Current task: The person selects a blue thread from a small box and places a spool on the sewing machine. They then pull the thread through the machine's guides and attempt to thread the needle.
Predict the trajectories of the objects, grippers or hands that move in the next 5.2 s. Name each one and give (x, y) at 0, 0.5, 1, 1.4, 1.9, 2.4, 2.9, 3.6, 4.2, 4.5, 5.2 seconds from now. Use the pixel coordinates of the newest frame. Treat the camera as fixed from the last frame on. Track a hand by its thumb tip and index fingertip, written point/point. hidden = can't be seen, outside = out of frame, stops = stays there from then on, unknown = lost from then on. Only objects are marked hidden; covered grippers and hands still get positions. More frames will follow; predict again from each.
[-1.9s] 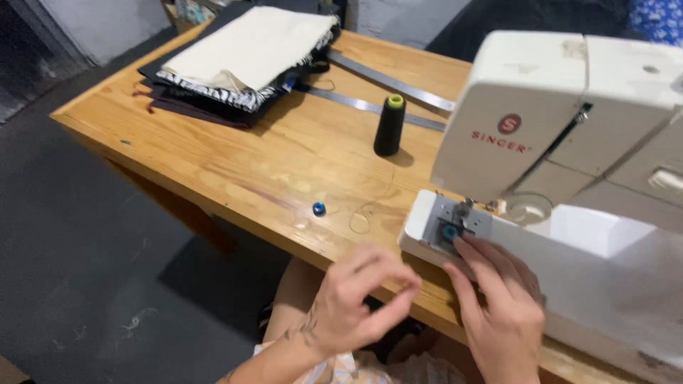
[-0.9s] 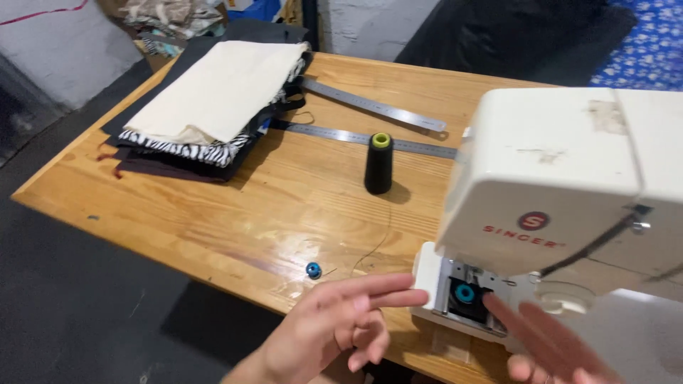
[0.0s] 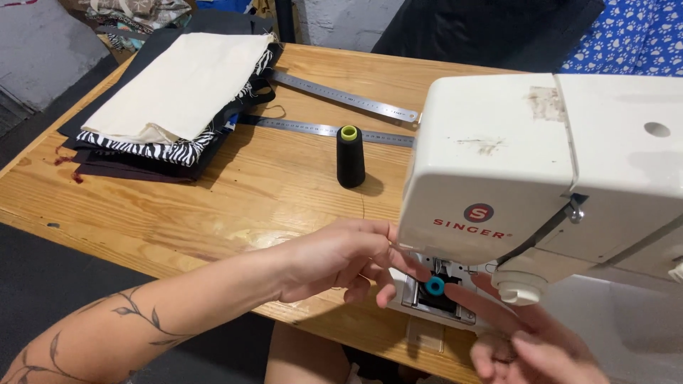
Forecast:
teal bobbin with white thread: (434, 286) (432, 307) (345, 347) (344, 376) (419, 380) outside outside outside outside outside outside
left hand: (395, 261)/(417, 257) (405, 320)/(418, 295) (345, 364)/(347, 338) outside/(351, 363) outside/(419, 365) outside/(434, 377) outside/(437, 379) outside outside outside outside
right hand: (500, 339)/(474, 282) (425, 330)/(432, 308) (347, 365)/(358, 329) (405, 380)/outside unknown

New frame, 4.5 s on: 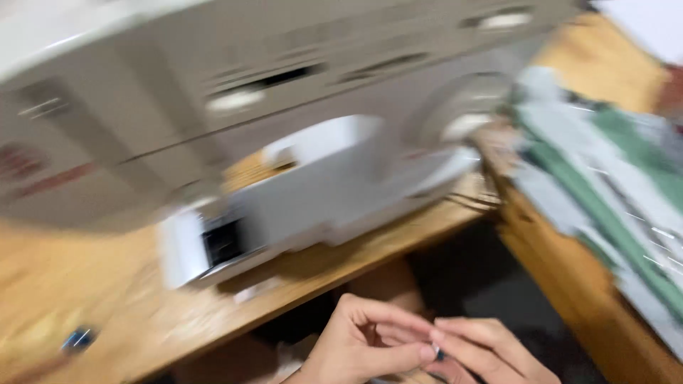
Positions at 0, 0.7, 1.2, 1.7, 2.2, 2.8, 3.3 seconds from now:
teal bobbin with white thread: (438, 351) outside outside outside outside outside outside
left hand: (435, 357)/(441, 339) outside outside outside outside outside outside
right hand: (432, 362)/(429, 331) outside outside outside outside outside outside

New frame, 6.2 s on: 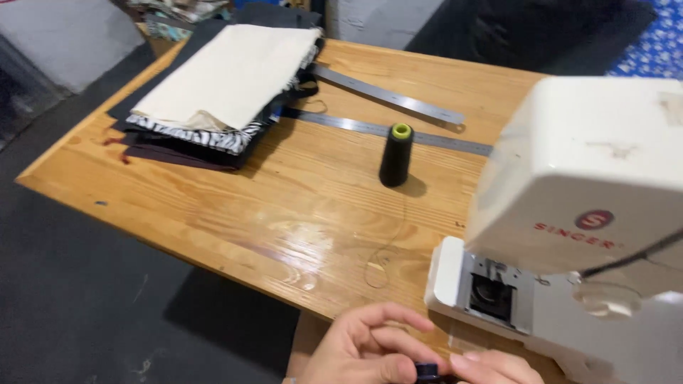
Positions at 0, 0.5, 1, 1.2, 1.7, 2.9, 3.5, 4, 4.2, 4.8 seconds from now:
blue bobbin with dark thread: (427, 371) outside (491, 375) (500, 365) (490, 303) (488, 299) (485, 299) (491, 301) stops
left hand: (413, 363)/(428, 325) outside/(482, 350) (447, 346)/(442, 339) (429, 318)/(428, 312) (410, 279)/(411, 273) (427, 340)/(424, 335) (394, 289)/(407, 291) (453, 213)/(454, 213) (461, 198)/(458, 201) (481, 188)/(466, 188)

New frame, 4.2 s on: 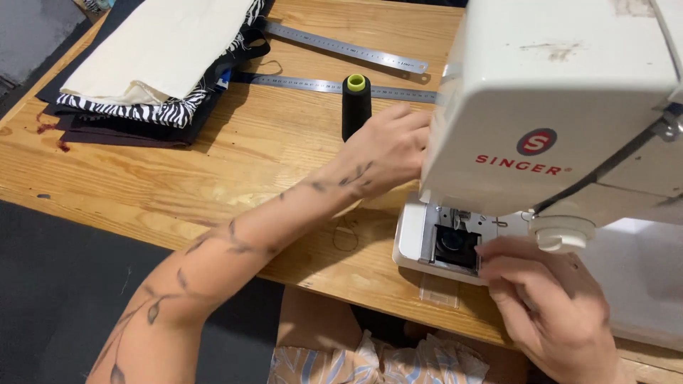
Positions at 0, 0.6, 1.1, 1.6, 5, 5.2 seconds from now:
left hand: (424, 145)/(421, 149) (445, 134)/(429, 134) (438, 124)/(434, 132) (435, 93)/(441, 73) unknown
right hand: (494, 272)/(489, 271) (463, 262)/(442, 230) (455, 261)/(444, 227) (483, 271)/(476, 261) unknown

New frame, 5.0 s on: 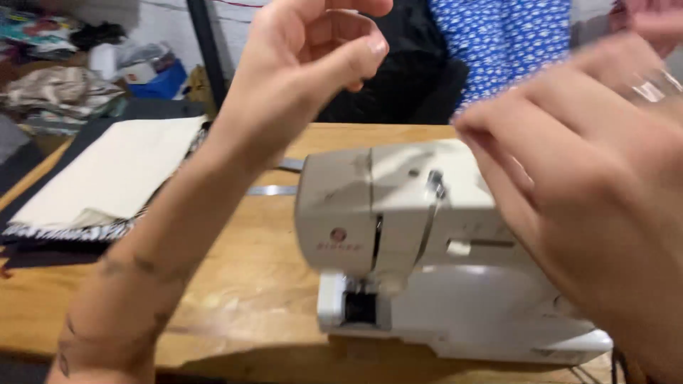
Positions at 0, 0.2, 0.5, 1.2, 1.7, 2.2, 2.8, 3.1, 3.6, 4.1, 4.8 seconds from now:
black thread strand: hidden hidden hidden (415, 255) (459, 311) (440, 308) (442, 294) (443, 289) (397, 325) (377, 316) (438, 271)
left hand: (378, 47)/(385, 13) (442, 364)/(449, 364) (480, 332)/(526, 301) (384, 298)/(379, 291) (456, 375)/(447, 363) (450, 383)/(442, 375) (438, 372)/(431, 369) (433, 374)/(426, 366) (378, 345)/(372, 332) (350, 324)/(289, 310) (435, 261)/(392, 269)

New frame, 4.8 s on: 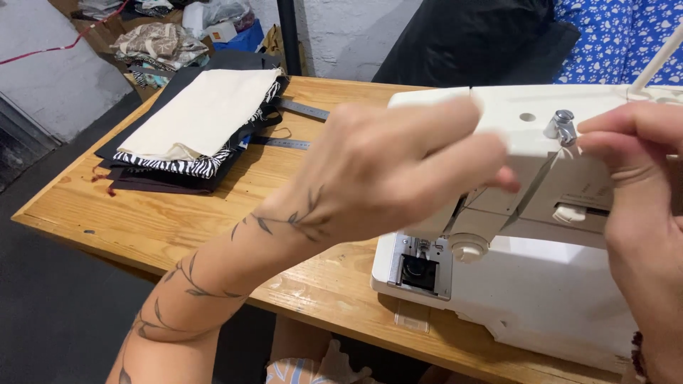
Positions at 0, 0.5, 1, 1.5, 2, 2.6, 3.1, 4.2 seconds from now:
black thread strand: (514, 190) (606, 134) (592, 132) (421, 268) (439, 272) (421, 265) (454, 266) hidden
left hand: (516, 167)/(464, 171) (424, 217)/(408, 250) (352, 366)/(284, 368) (285, 338)/(354, 245) (352, 301)/(419, 319) outside/(386, 296) (409, 319)/(428, 330) (425, 367)/(429, 322)

